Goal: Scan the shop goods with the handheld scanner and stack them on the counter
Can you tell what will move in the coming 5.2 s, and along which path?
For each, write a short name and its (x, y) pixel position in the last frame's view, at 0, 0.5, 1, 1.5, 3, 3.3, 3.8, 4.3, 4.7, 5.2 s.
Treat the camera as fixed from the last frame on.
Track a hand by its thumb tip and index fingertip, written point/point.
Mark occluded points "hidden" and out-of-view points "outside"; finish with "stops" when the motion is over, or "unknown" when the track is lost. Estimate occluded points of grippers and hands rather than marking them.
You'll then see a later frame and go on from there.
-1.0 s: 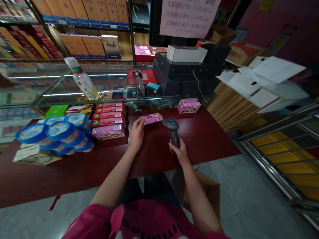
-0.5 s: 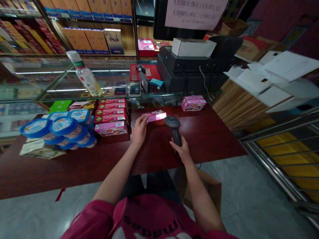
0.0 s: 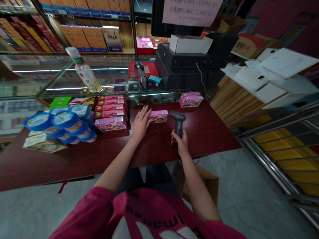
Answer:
handheld barcode scanner: (178, 122) (174, 122) (159, 124) (159, 126) (209, 115) (205, 114) (174, 121) (172, 122) (179, 121) (177, 124)
pink snack box: (157, 116) (153, 123) (119, 138) (114, 133) (109, 129) stops
pink snack box: (192, 101) (192, 101) (192, 101) (192, 101) (194, 103) (178, 110) (158, 110) (158, 109) (157, 111) (156, 130)
left hand: (151, 119)/(152, 110) (150, 124)/(154, 117) (114, 140)/(121, 131) (106, 134)/(113, 125) (187, 106)/(191, 101) (168, 114)/(174, 109) (149, 115)/(153, 109) (148, 114)/(153, 106) (151, 113)/(153, 105) (147, 133)/(152, 126)
right hand: (172, 132)/(175, 130) (171, 127)/(172, 128) (156, 132)/(159, 128) (156, 132)/(159, 129) (199, 120)/(205, 118) (195, 121)/(200, 119) (169, 129)/(173, 126) (167, 130)/(171, 128) (173, 128)/(177, 128) (170, 130)/(174, 128)

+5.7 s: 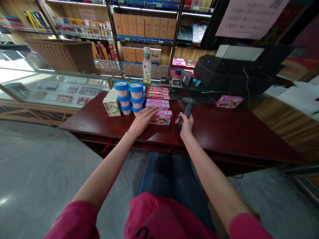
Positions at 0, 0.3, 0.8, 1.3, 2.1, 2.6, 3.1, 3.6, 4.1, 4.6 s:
handheld barcode scanner: (187, 110) (193, 109) (229, 107) (255, 109) (236, 110) (222, 112) (234, 114) (205, 117) (193, 112) (199, 114)
pink snack box: (229, 102) (229, 102) (229, 102) (229, 102) (207, 104) (201, 104) (202, 110) (184, 127) (157, 120) (159, 120)
left hand: (152, 118)/(159, 111) (149, 115)/(157, 107) (195, 122)/(207, 115) (220, 109)/(231, 96) (198, 105)/(204, 100) (192, 105)/(198, 100) (193, 111)/(201, 105) (173, 128)/(178, 120) (147, 119)/(152, 112) (152, 124)/(154, 112)
right hand: (180, 112)/(183, 114) (185, 112)/(190, 114) (227, 108)/(223, 113) (242, 113)/(249, 111) (231, 115)/(232, 117) (216, 117)/(219, 119) (226, 116)/(230, 120) (197, 120)/(200, 121) (186, 113)/(189, 115) (194, 122)/(195, 117)

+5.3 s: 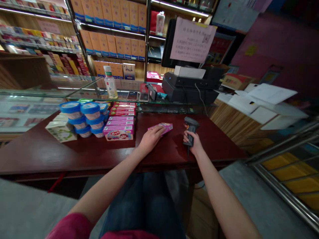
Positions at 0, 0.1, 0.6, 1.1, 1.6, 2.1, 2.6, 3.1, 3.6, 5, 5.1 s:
handheld barcode scanner: (191, 128) (193, 126) (183, 121) (183, 121) (185, 120) (202, 119) (202, 120) (192, 120) (151, 129) (177, 126) (179, 126)
pink snack box: (119, 133) (119, 133) (119, 133) (119, 133) (119, 133) (119, 133) (119, 133) (119, 133) (119, 133) (160, 119) (161, 117)
pink snack box: (161, 128) (166, 122) (163, 114) (166, 114) (165, 113) (171, 114) (186, 110) stops
left hand: (161, 135)/(166, 129) (163, 128)/(168, 123) (159, 123)/(160, 114) (160, 117)/(162, 113) (156, 114)/(154, 109) (163, 120)/(164, 115) (180, 113)/(177, 112) (171, 126)/(172, 117) (115, 138)/(110, 122) (151, 123)/(156, 117) (152, 122)/(155, 115)
right hand: (187, 132)/(188, 129) (189, 129)/(190, 128) (178, 126)/(179, 123) (178, 125)/(179, 124) (180, 123)/(181, 122) (196, 118)/(198, 119) (197, 118)/(198, 119) (186, 121)/(188, 121) (147, 134)/(146, 130) (171, 130)/(172, 128) (174, 130)/(175, 127)

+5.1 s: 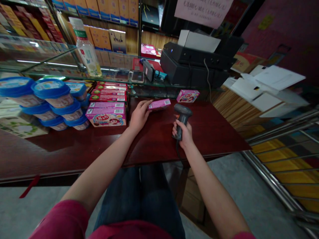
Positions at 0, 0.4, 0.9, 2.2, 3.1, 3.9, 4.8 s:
handheld barcode scanner: (182, 116) (211, 116) (212, 114) (156, 130) (169, 130) (217, 118) (160, 115)
pink snack box: (106, 116) (106, 116) (106, 116) (121, 120) (127, 125) (194, 104) (194, 102)
pink snack box: (159, 104) (184, 114) (191, 98) stops
left hand: (149, 111)/(152, 101) (176, 113)/(181, 106) (186, 98)/(189, 95) (104, 129)/(113, 118) (114, 133)/(121, 123) (187, 104)/(193, 99) (119, 118)/(125, 106)
right hand: (176, 121)/(177, 117) (204, 114)/(206, 114) (204, 114)/(207, 115) (149, 138)/(150, 130) (160, 139)/(162, 130) (210, 117)/(211, 118) (155, 119)/(155, 116)

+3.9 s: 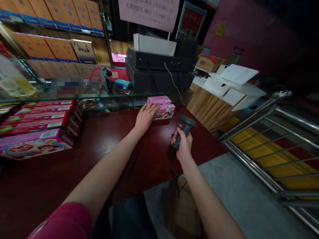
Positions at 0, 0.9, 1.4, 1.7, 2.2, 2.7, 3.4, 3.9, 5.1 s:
handheld barcode scanner: (185, 127) (106, 140) (80, 159) (79, 169) (94, 161) (185, 131) (180, 131) (104, 141) (137, 138)
pink snack box: (35, 143) (35, 144) (48, 145) (71, 142) (61, 149) (141, 132) (166, 112) stops
red snack box: (34, 126) (34, 126) (34, 126) (34, 126) (34, 126) (34, 126) (34, 126) (34, 126) (87, 141)
left hand: (155, 114)/(160, 106) (47, 155)/(47, 138) (23, 160)/(29, 142) (37, 163)/(56, 148) (28, 165)/(37, 148) (126, 140)/(135, 131) (155, 120)/(159, 107) (47, 143)/(33, 120) (64, 150)/(77, 137)
right hand: (177, 127)/(181, 126) (94, 150)/(102, 142) (65, 181)/(76, 160) (61, 194)/(77, 171) (76, 180)/(92, 161) (175, 131)/(180, 130) (172, 134)/(174, 130) (98, 148)/(98, 142) (130, 148)/(133, 140)

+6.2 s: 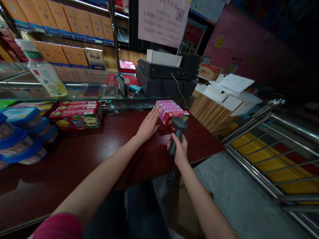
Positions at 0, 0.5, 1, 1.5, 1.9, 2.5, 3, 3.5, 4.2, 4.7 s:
handheld barcode scanner: (178, 129) (108, 124) (124, 130) (136, 123) (199, 129) (162, 123) (126, 118) (115, 118) (119, 119) (199, 130)
red snack box: (76, 119) (76, 119) (102, 120) (107, 120) (160, 131) (183, 122) stops
red snack box: (77, 108) (77, 108) (77, 108) (77, 108) (77, 108) (77, 108) (77, 108) (98, 112) (99, 113) (148, 134)
left hand: (158, 124)/(162, 109) (76, 129)/(69, 110) (94, 128)/(104, 120) (97, 131)/(103, 122) (150, 135)/(157, 126) (175, 127)/(183, 117) (89, 124)/(84, 104) (88, 120)/(94, 111) (88, 122)/(96, 114) (133, 138)/(143, 131)
right hand: (172, 133)/(173, 129) (102, 131)/(106, 127) (122, 141)/(123, 135) (131, 133)/(135, 129) (194, 127)/(194, 129) unknown

